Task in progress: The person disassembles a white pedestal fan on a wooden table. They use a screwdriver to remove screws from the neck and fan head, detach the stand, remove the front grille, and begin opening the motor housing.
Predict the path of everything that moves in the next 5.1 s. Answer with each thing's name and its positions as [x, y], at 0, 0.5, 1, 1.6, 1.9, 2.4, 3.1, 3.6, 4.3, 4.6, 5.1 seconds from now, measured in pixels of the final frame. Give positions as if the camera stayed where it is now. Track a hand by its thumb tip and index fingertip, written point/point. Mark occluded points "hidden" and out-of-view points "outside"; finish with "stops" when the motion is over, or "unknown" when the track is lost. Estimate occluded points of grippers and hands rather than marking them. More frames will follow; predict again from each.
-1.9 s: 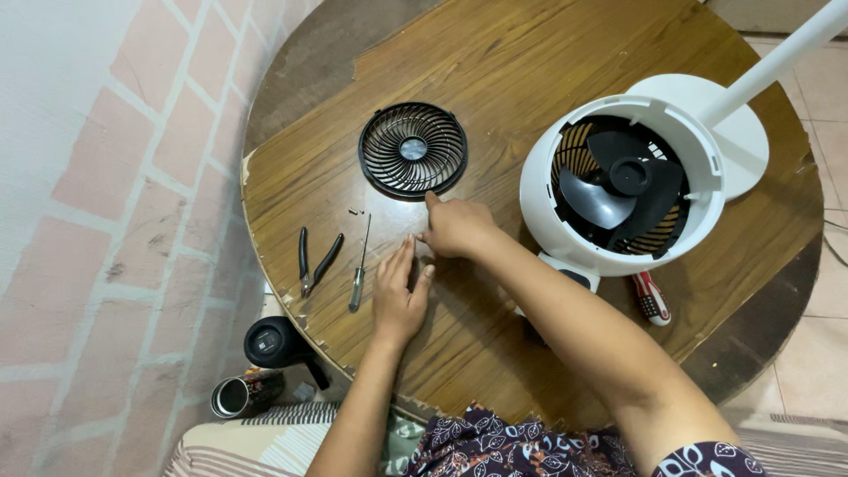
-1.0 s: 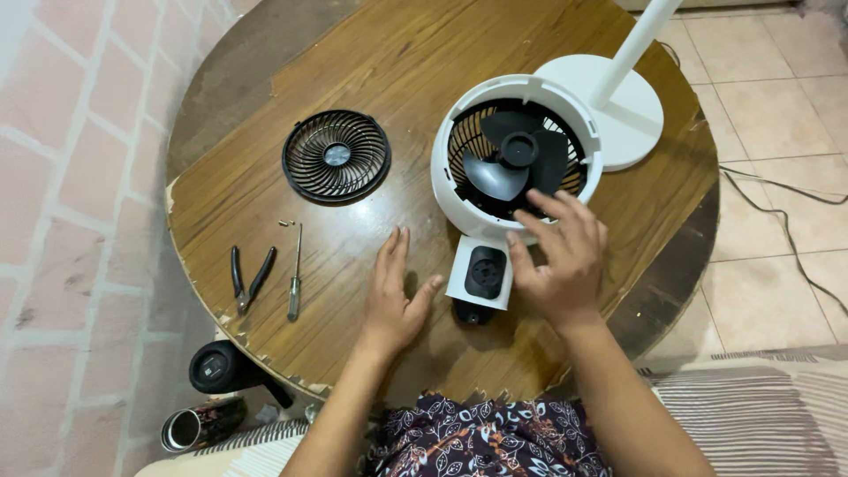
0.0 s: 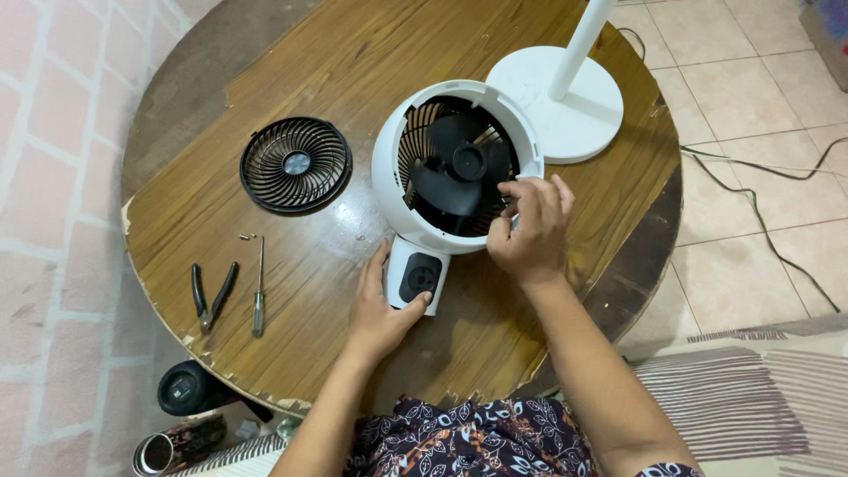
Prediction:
white fan head with black blades: [453, 179] [442, 177] [414, 140] [396, 121] [395, 121] [394, 120] [395, 110] [397, 105] [380, 103] stops
red and white handled screwdriver: [516, 242] [516, 242] [516, 242] [516, 242] [520, 234] [469, 225] [485, 222] [490, 253] [471, 287] [461, 286] [457, 281]
left hand: [425, 296]/[381, 242] [417, 292]/[378, 247] [424, 251]/[391, 224] [423, 231]/[401, 213] [422, 242]/[404, 215] [423, 242]/[405, 223] [428, 230]/[428, 215] [420, 234]/[435, 221] [402, 230]/[433, 226] stops
right hand: [511, 213]/[506, 183] [489, 229]/[538, 198] [425, 289]/[451, 223] [480, 240]/[493, 212] [516, 251]/[531, 238] [470, 243]/[467, 234] [481, 239]/[477, 228] [496, 270]/[482, 258] [478, 298]/[468, 297] [464, 297]/[453, 294] [462, 291]/[450, 289]

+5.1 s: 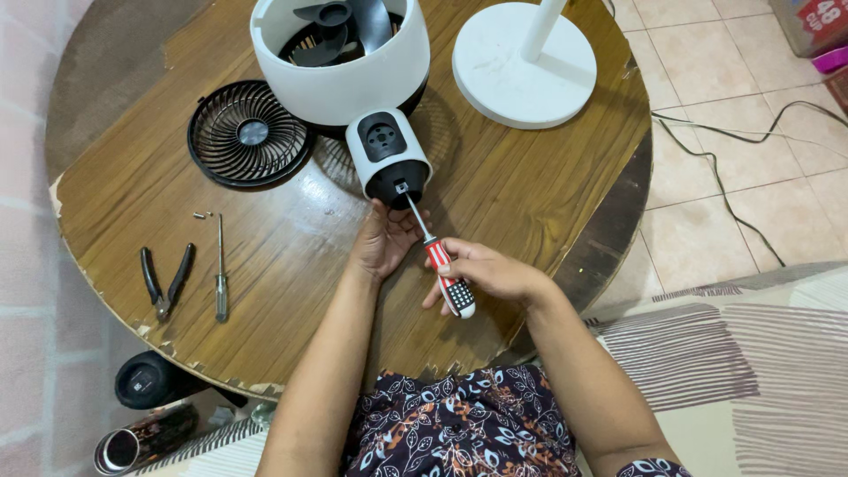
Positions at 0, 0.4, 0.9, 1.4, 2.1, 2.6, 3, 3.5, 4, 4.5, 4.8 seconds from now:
white fan head with black blades: [344, 66] [347, 66] [351, 65] [352, 64] [365, 73] [358, 73] [356, 72] [354, 71] stops
red and white handled screwdriver: [439, 256] [438, 254] [443, 256] [450, 256] [477, 255] [477, 249] [480, 246] [474, 249] [478, 245] [477, 245] [483, 238]
left hand: [372, 203]/[408, 198] [375, 203]/[406, 198] [377, 203]/[407, 199] [381, 202]/[408, 196] [431, 194]/[436, 192] [431, 197]/[435, 194] [428, 196]/[433, 193] [425, 198]/[431, 194] [422, 196]/[429, 192] stops
right hand: [441, 265]/[428, 264] [444, 266]/[431, 263] [446, 265]/[433, 263] [458, 255]/[428, 257] [477, 244]/[454, 250] [477, 244]/[462, 249] [472, 252]/[484, 227] [478, 252]/[458, 246] [468, 261]/[464, 232] [482, 252]/[467, 235] [479, 258]/[480, 217]

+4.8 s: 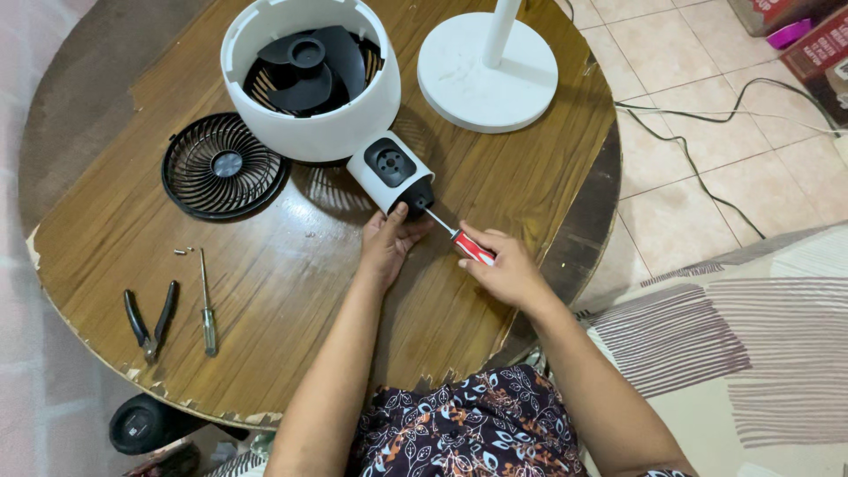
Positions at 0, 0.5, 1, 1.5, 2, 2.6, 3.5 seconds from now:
white fan head with black blades: [317, 93] [316, 81] [311, 74] stops
red and white handled screwdriver: [466, 244] [454, 237] [448, 229] stops
left hand: [400, 206]/[409, 203] [391, 196]/[404, 191] [383, 193]/[395, 184] [386, 194]/[394, 184] stops
right hand: [466, 264]/[462, 223] [459, 245]/[444, 225] [456, 226]/[435, 217] [447, 246]/[446, 207] [443, 227]/[431, 231] [450, 225]/[432, 236] [437, 228]/[432, 235]

